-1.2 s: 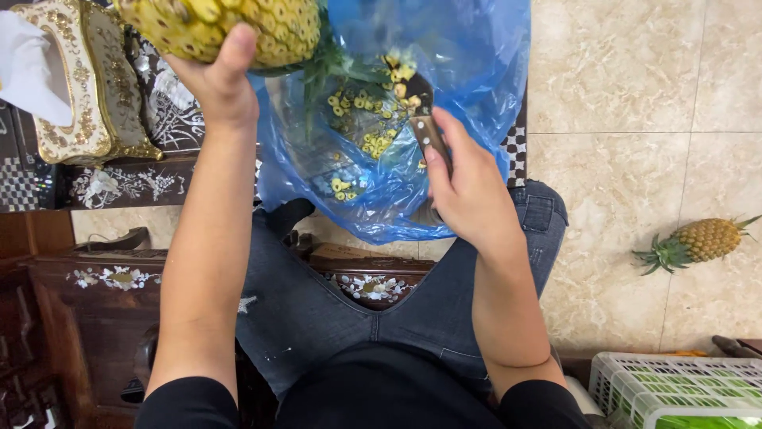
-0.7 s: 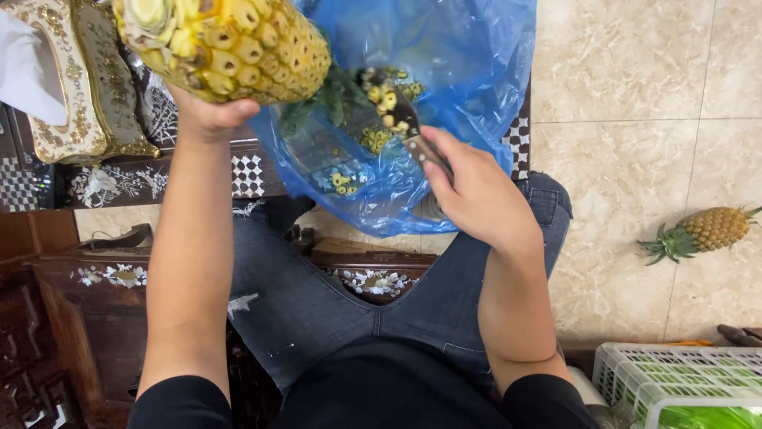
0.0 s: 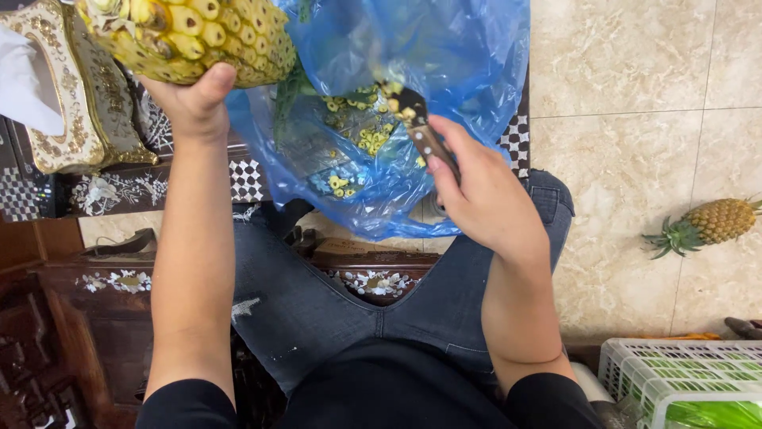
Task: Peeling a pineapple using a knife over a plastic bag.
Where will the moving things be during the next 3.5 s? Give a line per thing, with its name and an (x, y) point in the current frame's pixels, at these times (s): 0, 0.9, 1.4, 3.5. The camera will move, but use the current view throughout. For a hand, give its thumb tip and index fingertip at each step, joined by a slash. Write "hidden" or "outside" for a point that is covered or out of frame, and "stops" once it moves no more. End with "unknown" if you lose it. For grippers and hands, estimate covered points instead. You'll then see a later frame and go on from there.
peeled yellow pineapple: (190, 38) (135, 60) (206, 53) hidden
left hand: (222, 73)/outside (151, 106)/(101, 12) (234, 75)/(142, 11) unknown

